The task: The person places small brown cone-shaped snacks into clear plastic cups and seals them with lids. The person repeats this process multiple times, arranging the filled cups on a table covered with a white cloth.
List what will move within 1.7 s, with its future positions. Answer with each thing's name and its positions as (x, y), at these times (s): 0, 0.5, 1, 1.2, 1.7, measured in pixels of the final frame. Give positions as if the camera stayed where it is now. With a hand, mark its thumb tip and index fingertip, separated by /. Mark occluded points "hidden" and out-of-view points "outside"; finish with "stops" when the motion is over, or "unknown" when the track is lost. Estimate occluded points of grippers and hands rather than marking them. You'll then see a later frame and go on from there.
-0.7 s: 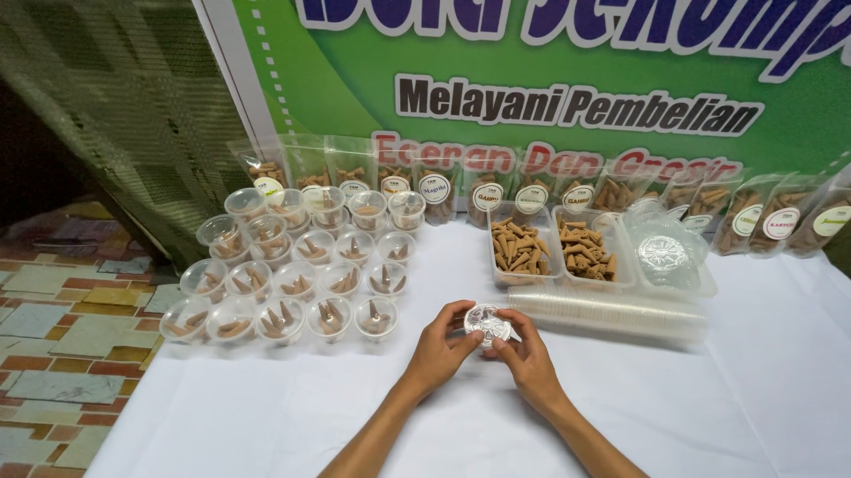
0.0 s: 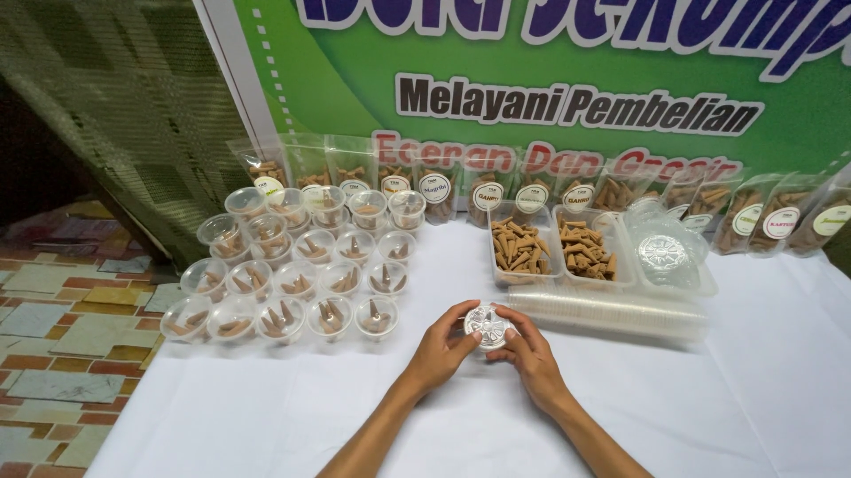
left hand: (479, 334)/(481, 305) (470, 326)/(474, 309) (474, 329)/(471, 305) (471, 326)/(471, 307) (467, 320)/(470, 306)

